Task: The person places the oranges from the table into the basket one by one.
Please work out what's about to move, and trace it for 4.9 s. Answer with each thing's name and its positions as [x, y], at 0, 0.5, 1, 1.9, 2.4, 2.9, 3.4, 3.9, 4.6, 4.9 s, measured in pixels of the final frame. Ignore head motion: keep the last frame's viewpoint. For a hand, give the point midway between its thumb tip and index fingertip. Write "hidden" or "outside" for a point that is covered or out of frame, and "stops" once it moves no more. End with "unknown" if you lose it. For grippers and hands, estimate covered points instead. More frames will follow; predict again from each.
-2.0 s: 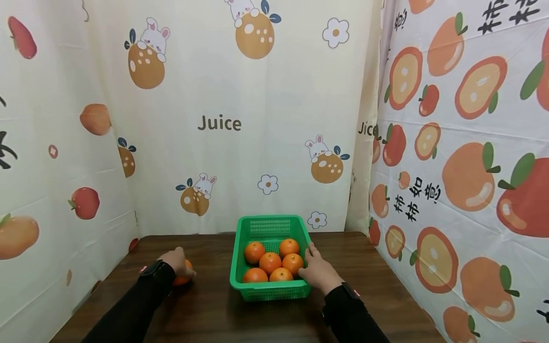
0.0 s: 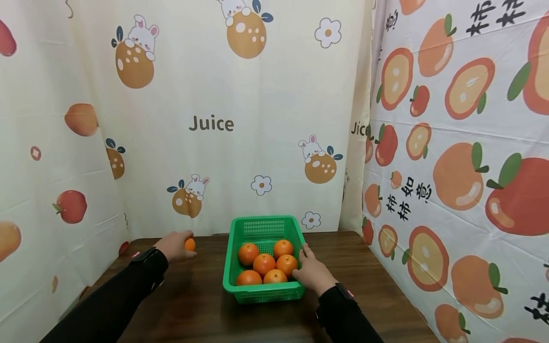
orange: [187, 246] [194, 240] [201, 235] [217, 232] [225, 229] [231, 230] [237, 230] [239, 229] [245, 224] [248, 223]
left hand: [193, 252] [199, 245] [206, 239] [222, 235] [229, 234] [235, 234] [242, 233] [245, 232] [251, 229] [252, 227]

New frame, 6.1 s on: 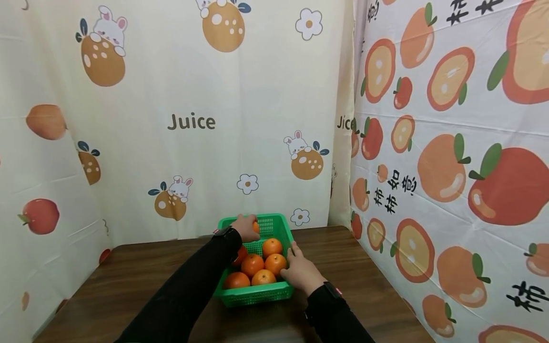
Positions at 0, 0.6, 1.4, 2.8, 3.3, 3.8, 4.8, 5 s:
orange: [254, 228] [256, 232] [258, 237] [259, 239] [257, 244] [257, 243] [250, 243] [250, 243]
left hand: [256, 232] [258, 235] [261, 239] [260, 241] [260, 241] [259, 241] [246, 237] [238, 237]

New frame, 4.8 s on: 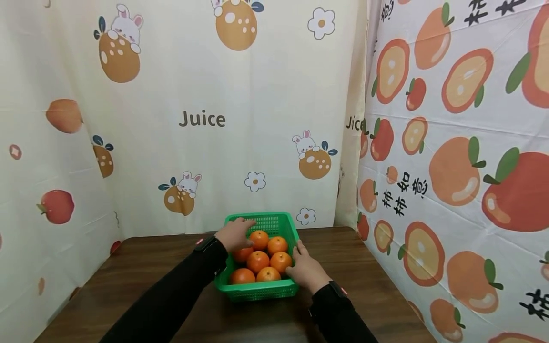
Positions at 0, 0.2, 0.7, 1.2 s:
left hand: [254, 235] [246, 235] [234, 249] unknown

